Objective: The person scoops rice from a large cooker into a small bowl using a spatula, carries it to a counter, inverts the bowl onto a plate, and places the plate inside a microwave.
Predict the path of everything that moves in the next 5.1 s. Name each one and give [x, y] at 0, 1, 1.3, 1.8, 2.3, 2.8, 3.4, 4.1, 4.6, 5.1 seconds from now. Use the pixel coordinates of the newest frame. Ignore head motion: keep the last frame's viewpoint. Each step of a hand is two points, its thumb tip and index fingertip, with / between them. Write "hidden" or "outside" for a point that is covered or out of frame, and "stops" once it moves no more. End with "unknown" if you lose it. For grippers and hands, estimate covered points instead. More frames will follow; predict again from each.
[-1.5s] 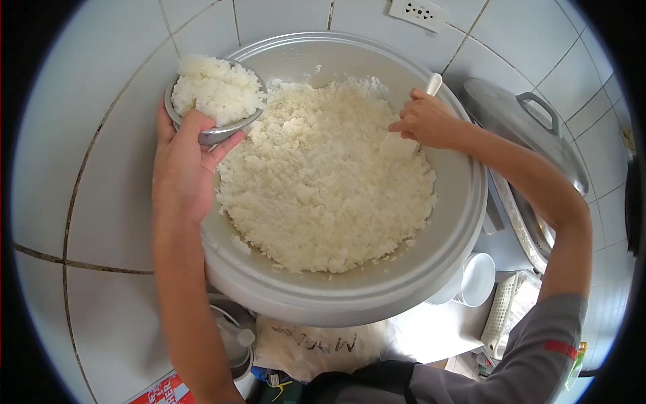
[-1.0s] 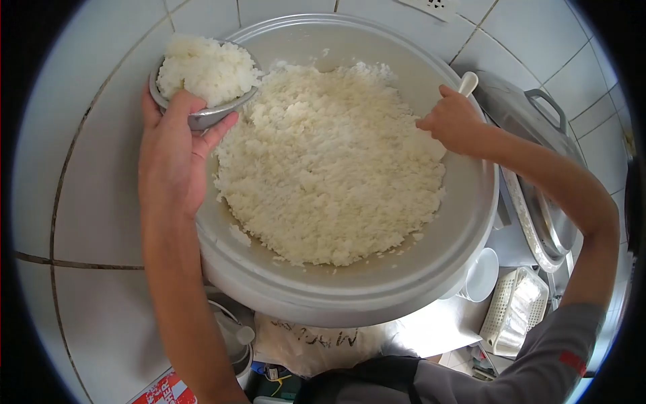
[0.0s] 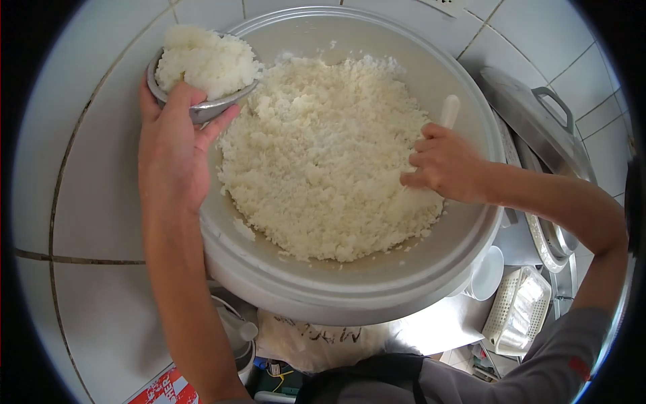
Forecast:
small metal bowl: [203, 83] [210, 75] [211, 74] [212, 74] [214, 77] [215, 75] [214, 76] [210, 73] [219, 78] [218, 79]
white plastic rice spatula: [426, 172] [416, 189] [408, 197] [393, 213] [377, 199] [377, 213] [384, 172] [432, 158] [402, 149] [371, 146]
portion of white rice: [207, 63] [215, 62] [216, 61] [218, 61] [218, 64] [219, 63] [219, 63] [213, 58] [224, 66] [225, 66]
left hand: [199, 85]/[178, 59] [206, 85]/[185, 62] [205, 87]/[187, 62] [207, 86]/[191, 63] [204, 90]/[192, 67] [204, 87]/[192, 64] [211, 87]/[185, 58] [200, 88]/[176, 57] [211, 92]/[189, 59] [212, 88]/[185, 59]
right hand: [421, 183]/[413, 180] [425, 181]/[426, 176] [412, 194]/[414, 190] [394, 209]/[420, 202] [382, 200]/[418, 184] [380, 239]/[394, 219] [393, 178]/[412, 161] [441, 176]/[440, 152] [405, 169]/[396, 134] [377, 161]/[361, 125]

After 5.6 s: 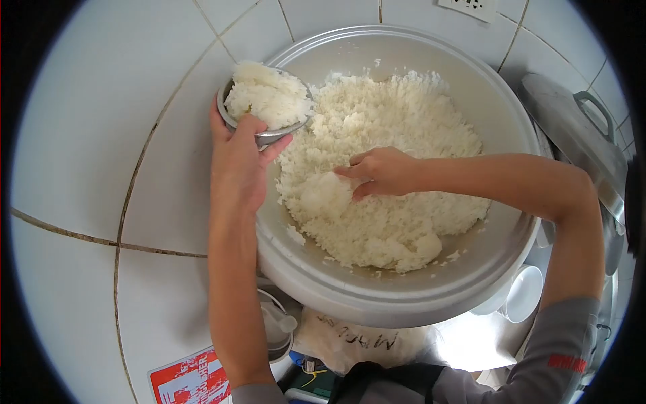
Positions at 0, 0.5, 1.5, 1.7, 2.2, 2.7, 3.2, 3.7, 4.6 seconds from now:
small metal bowl: [265, 107] [255, 98] [328, 105] [363, 96] [308, 109] [300, 118] [268, 126] [327, 121] [309, 125]
white plastic rice spatula: [348, 187] [337, 177] [382, 41] [392, 42] [469, 47] [372, 94] [393, 118] [369, 84] [364, 123]
portion of white rice: [268, 96] [257, 85] [327, 75] [367, 63] [319, 77] [297, 74] [274, 85] [330, 104] [301, 85]
left hand: [259, 121]/[231, 91] [248, 114]/[218, 87] [295, 110]/[301, 87] [288, 81]/[319, 67] [230, 91]/[294, 54] [211, 100]/[295, 48] [183, 127]/[242, 59] [258, 86]/[322, 66] [234, 104]/[300, 65]
right hand: [358, 202]/[340, 172] [344, 198]/[335, 162] [422, 70]/[384, 39] [418, 78]/[385, 51] [490, 71]/[470, 32] [413, 148]/[383, 91] [419, 158]/[402, 122] [412, 115]/[379, 87] [406, 181]/[374, 126]

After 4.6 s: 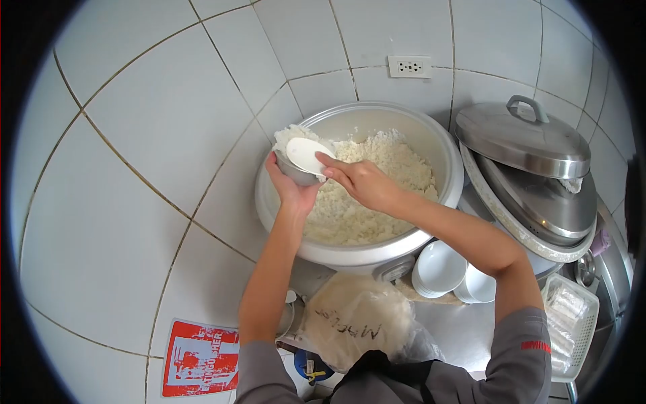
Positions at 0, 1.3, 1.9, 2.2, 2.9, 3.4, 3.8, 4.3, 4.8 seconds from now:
small metal bowl: [301, 164] [311, 160] [309, 153] [310, 150] [308, 166] [297, 170] [165, 305] [285, 394] [322, 347]
white plastic rice spatula: [313, 157] [319, 132] [333, 128] [331, 132] [325, 110] [320, 150] [268, 274] [275, 321] [275, 321]
large steel cooker lid: [523, 136] [523, 136] [523, 136] [523, 136] [523, 136] [523, 136] [523, 136] [523, 136] [489, 110]
portion of white rice: [297, 146] [313, 151] [310, 141] [310, 139] [308, 155] [296, 156] [160, 299] [285, 392] [322, 346]
left hand: [270, 153]/[297, 138] [277, 149]/[304, 135] [278, 150]/[298, 130] [274, 147]/[295, 124] [266, 166]/[290, 138] [261, 180]/[263, 155] [137, 339]/[140, 288] outside/[265, 372] [285, 360]/[317, 319]
right hand: [326, 173]/[321, 159] [332, 133]/[332, 141] [353, 128]/[351, 147] [344, 147]/[351, 156] [340, 114]/[347, 139] [336, 172]/[341, 182] [294, 301]/[290, 293] [481, 91]/[477, 89] [519, 71]/[510, 48]

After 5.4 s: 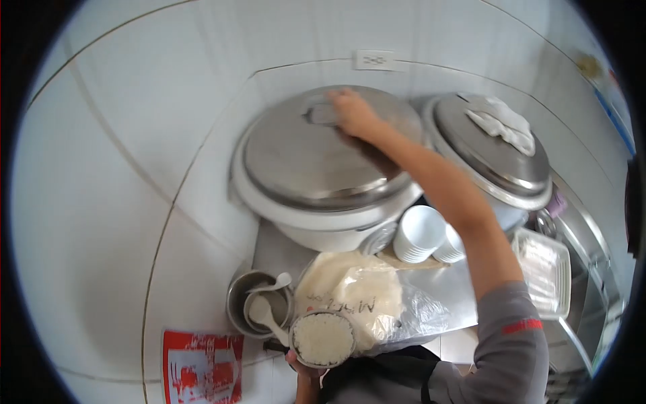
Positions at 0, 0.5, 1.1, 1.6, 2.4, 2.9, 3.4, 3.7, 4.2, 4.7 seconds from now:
small metal bowl: [322, 339] [446, 325] [551, 388] hidden hidden hidden hidden hidden hidden hidden
large steel cooker lid: [331, 144] [456, 168] hidden hidden hidden hidden hidden hidden hidden hidden
portion of white rice: [323, 339] [446, 325] [551, 388] hidden hidden hidden hidden hidden hidden hidden
left hand: [285, 354]/[305, 318] [431, 313]/[459, 287] [560, 374]/[555, 381] unknown
right hand: [342, 114]/[333, 95] [449, 138]/[452, 133] [554, 403]/[552, 392] unknown

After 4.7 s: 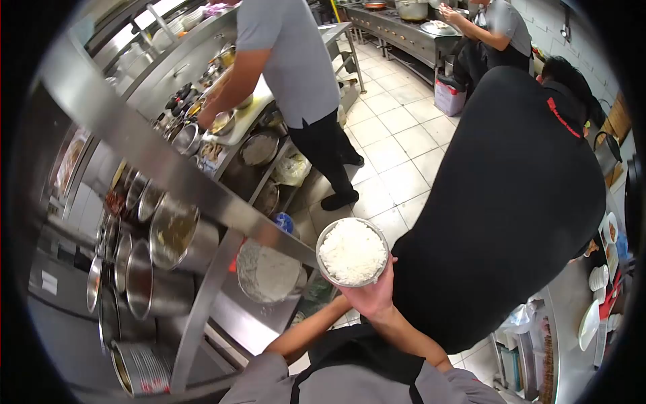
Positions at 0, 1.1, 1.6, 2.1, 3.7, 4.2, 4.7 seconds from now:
small metal bowl: [352, 252] [414, 194] [429, 152] [423, 114] [366, 67] [366, 63] [385, 64]
portion of white rice: [352, 251] [414, 194] [429, 152] [423, 114] [366, 67] [366, 63] [385, 64]
left hand: [382, 274]/[390, 267] [352, 234]/[353, 235] [341, 259]/[343, 263] [357, 148]/[360, 150] [232, 105]/[231, 110] [242, 94]/[242, 97] [321, 91]/[310, 98]
right hand: [387, 248]/[354, 234] [439, 197]/[421, 185] [442, 147]/[425, 144] [433, 111]/[422, 109] [372, 65]/[361, 67] [371, 60]/[363, 63] [390, 60]/[382, 64]

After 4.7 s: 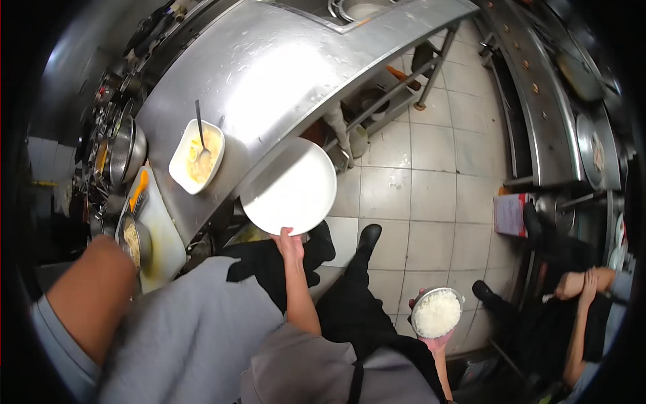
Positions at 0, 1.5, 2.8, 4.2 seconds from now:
small metal bowl: [437, 313] outside outside outside
round white plate: [289, 188] outside outside outside
portion of white rice: [437, 313] hidden hidden outside
left hand: [291, 228]/[270, 219] outside/[494, 403] outside outside
right hand: [459, 304]/[442, 289] outside outside outside

